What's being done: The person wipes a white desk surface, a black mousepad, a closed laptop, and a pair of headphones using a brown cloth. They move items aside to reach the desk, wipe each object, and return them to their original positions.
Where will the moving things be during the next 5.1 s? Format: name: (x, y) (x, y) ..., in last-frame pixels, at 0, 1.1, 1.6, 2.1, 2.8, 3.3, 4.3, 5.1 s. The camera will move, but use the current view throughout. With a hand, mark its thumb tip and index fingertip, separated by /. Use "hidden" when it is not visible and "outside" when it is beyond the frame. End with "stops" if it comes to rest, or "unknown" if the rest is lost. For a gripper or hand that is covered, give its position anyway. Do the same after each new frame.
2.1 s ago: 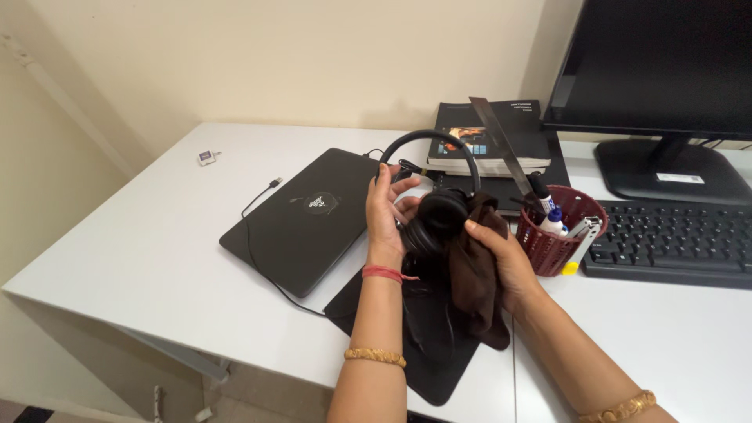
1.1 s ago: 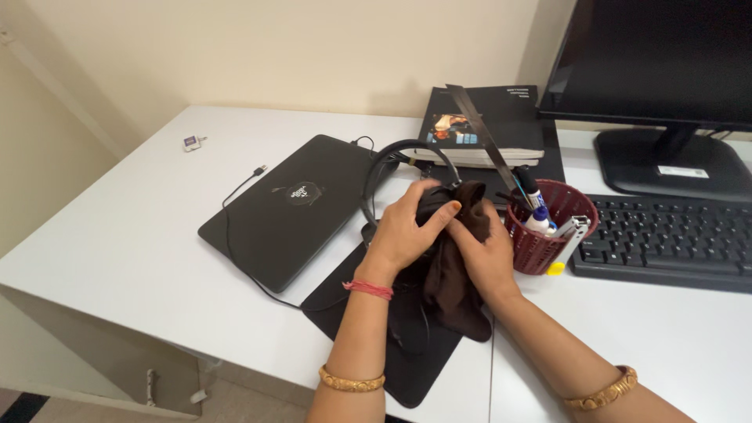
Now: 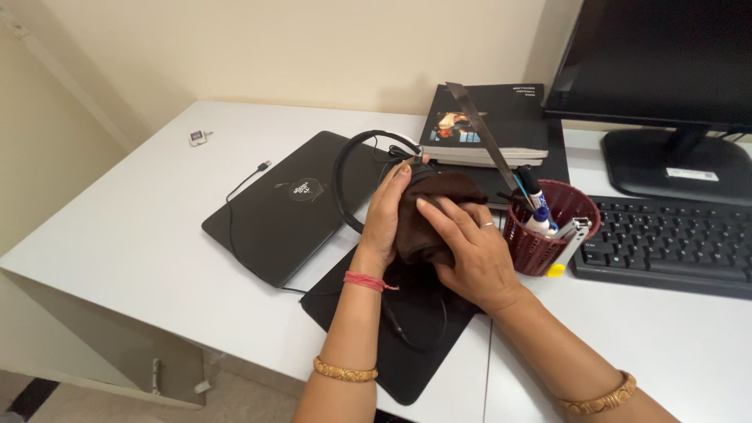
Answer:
black wired headphones: (388, 186) (413, 190) (423, 200) stops
brown cloth: (432, 217) (466, 245) (468, 225) (295, 219) (272, 188) (315, 198) (276, 209) (376, 285)
left hand: (402, 170)/(426, 160) (438, 199)/(430, 191) (324, 189)/(308, 172) (268, 242)/(246, 222) (252, 248)/(221, 217) (251, 247)/(229, 218) (246, 242)/(226, 219) (249, 240)/(226, 233)
right hand: (441, 254)/(422, 205) (470, 241)/(467, 211) (476, 229)/(472, 197) (277, 222)/(279, 209) (250, 197)/(252, 169) (291, 204)/(297, 171) (261, 221)/(261, 187) (362, 269)/(345, 224)

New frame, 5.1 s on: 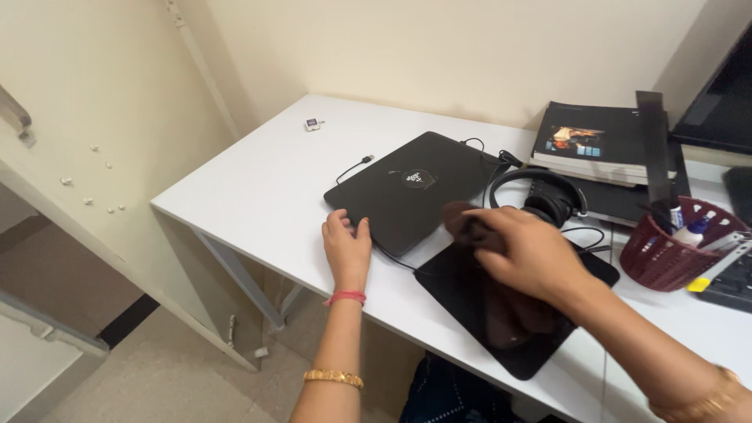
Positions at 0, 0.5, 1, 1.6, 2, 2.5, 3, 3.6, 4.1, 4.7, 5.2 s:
brown cloth: (496, 273) (566, 287) (565, 298) (564, 297) (560, 295) (554, 292) (536, 279) (542, 297) (549, 294) stops
closed black laptop: (411, 190) (411, 190) (411, 190) (411, 190) (410, 188) (416, 176) (419, 161) (423, 160) (431, 149) (436, 139) (440, 136)
left hand: (363, 222)/(344, 212) (363, 203)/(358, 191) (499, 156)/(510, 145) (447, 223)/(437, 201) (405, 251)/(402, 219) (358, 223)/(370, 200) (357, 185)/(357, 167) (431, 209)/(376, 177) (447, 195)/(391, 158) (455, 182)/(400, 146) (434, 172)/(399, 154)
right hand: (485, 256)/(473, 214) (566, 281)/(559, 237) (563, 288)/(559, 244) (564, 286)/(557, 243) (565, 281)/(557, 240) (548, 281)/(540, 238) (537, 290)/(527, 247) (537, 298)/(526, 251) (538, 298)/(528, 250) (541, 295)/(526, 246) (544, 291)/(532, 245)

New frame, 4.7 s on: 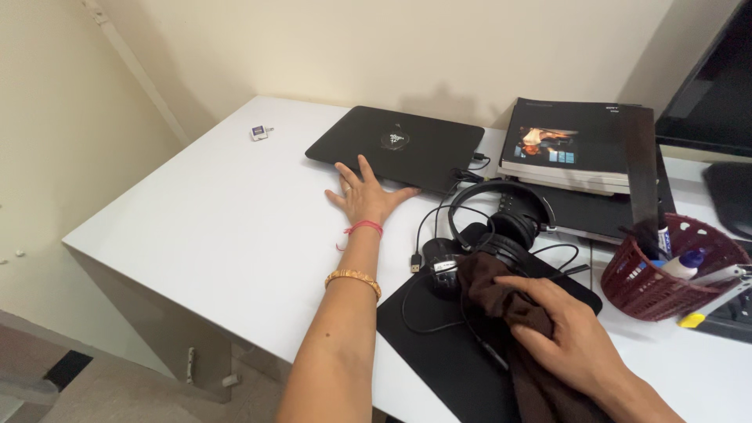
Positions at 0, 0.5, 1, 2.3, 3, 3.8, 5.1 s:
brown cloth: (523, 327) (526, 329) (462, 300) (264, 196) (373, 278) (345, 191) (339, 296)
left hand: (421, 193)/(358, 155) (398, 182)/(359, 164) (397, 252)/(408, 208) (275, 195)/(267, 180) (385, 289)/(386, 259) (356, 194)/(355, 176) (367, 310)/(357, 273)
right hand: (519, 331)/(500, 274) (522, 328)/(506, 275) (457, 272)/(479, 208) (444, 331)/(440, 297) (451, 334)/(444, 298) (447, 327)/(440, 294) (446, 337)/(440, 294)

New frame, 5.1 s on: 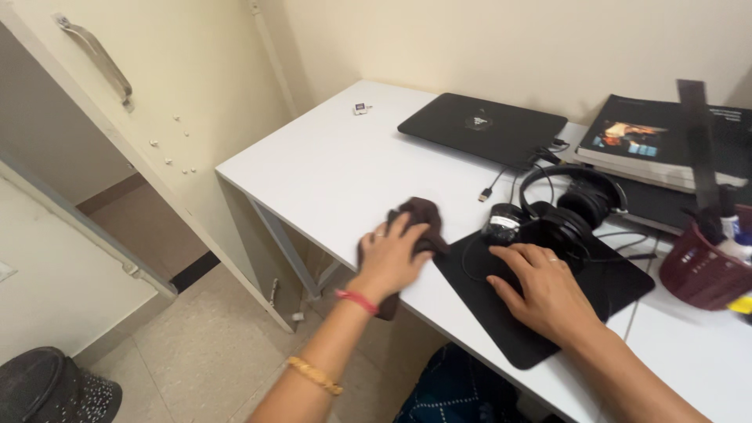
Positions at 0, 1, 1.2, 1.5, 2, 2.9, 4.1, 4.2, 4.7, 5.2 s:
black wired headphones: (570, 209) (570, 209) (570, 209) (570, 209) (570, 209) (570, 209) (577, 172) (559, 164) (549, 152) (538, 161)
brown cloth: (405, 241) (332, 160) (301, 175) (300, 195) (398, 246) (591, 293) (579, 313) (579, 306) (644, 236) (564, 226)
left hand: (427, 257)/(424, 226) (347, 158)/(337, 145) (316, 169)/(307, 162) (319, 195)/(308, 183) (417, 259)/(416, 233) (588, 272)/(582, 236) (594, 186)/(568, 168) (576, 160)/(555, 151) (496, 129)/(532, 127) (486, 134)/(524, 124)
right hand: (493, 282)/(493, 248) (465, 321)/(460, 293) (460, 318)/(456, 289) (452, 303)/(443, 274) (456, 305)/(448, 283) (584, 287)/(602, 229) (586, 291)/(593, 249) (589, 289)/(598, 247) (656, 247)/(699, 202) (581, 230)/(605, 183)

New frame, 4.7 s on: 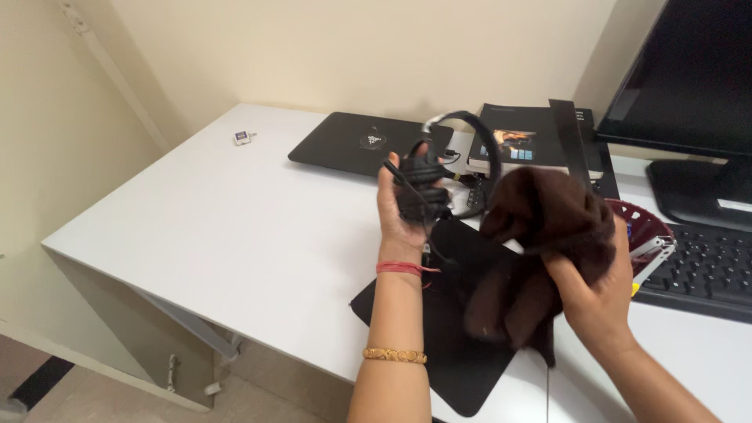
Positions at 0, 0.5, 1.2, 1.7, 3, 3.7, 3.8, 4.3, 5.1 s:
black wired headphones: (444, 174) (436, 185) (373, 129) (368, 107) (369, 123) stops
brown cloth: (541, 247) (470, 242) (461, 256) (457, 253) (458, 257) (455, 258) (455, 257) (462, 252) (464, 255)
left hand: (390, 155)/(424, 149) (381, 162)/(417, 147) (356, 104)/(351, 94) (404, 111)/(388, 90) (409, 204)/(382, 207) (376, 131)/(375, 128) (379, 136)/(377, 126) (368, 156)/(373, 147) (361, 159)/(362, 150)
right hand: (552, 256)/(578, 209) (486, 244)/(498, 195) (470, 243)/(481, 210) (468, 250)/(479, 218) (466, 245)/(477, 217) (463, 248)/(473, 220) (465, 246)/(475, 218) (474, 238)/(482, 222) (473, 242)/(480, 223)

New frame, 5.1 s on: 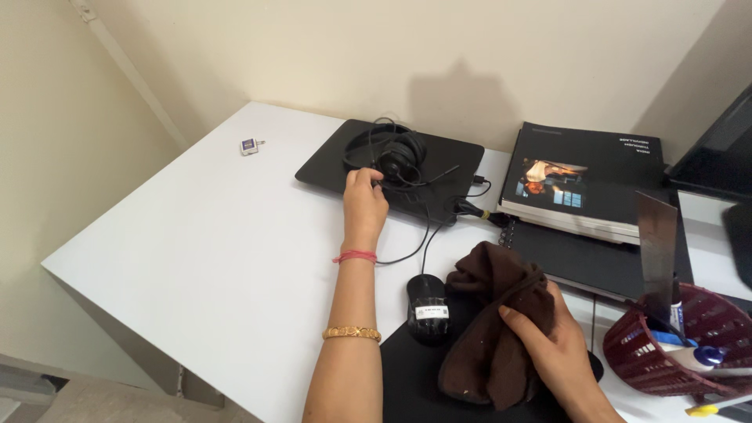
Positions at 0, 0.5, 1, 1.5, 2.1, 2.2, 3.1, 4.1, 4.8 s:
black wired headphones: (387, 153) (390, 151) (399, 134) (398, 140) stops
black wired mouse with white label: (429, 309) (429, 309) (429, 309) (429, 309) (429, 309) (429, 309) (422, 280) (452, 187) (457, 199)
left hand: (378, 187)/(379, 177) (416, 193)/(385, 160) (407, 177)/(390, 152) (467, 240)/(475, 205) (465, 239)/(465, 212) (461, 241)/(453, 211) (427, 276)/(403, 257) (464, 202)/(435, 172) (473, 213)/(441, 182)
right hand: (508, 312)/(518, 282) (504, 317)/(515, 283) (506, 316)/(516, 282) (503, 315)/(515, 284) (507, 309)/(517, 278) (510, 308)/(519, 277) (524, 306)/(532, 282) (517, 307)/(523, 282) (517, 309)/(521, 291)

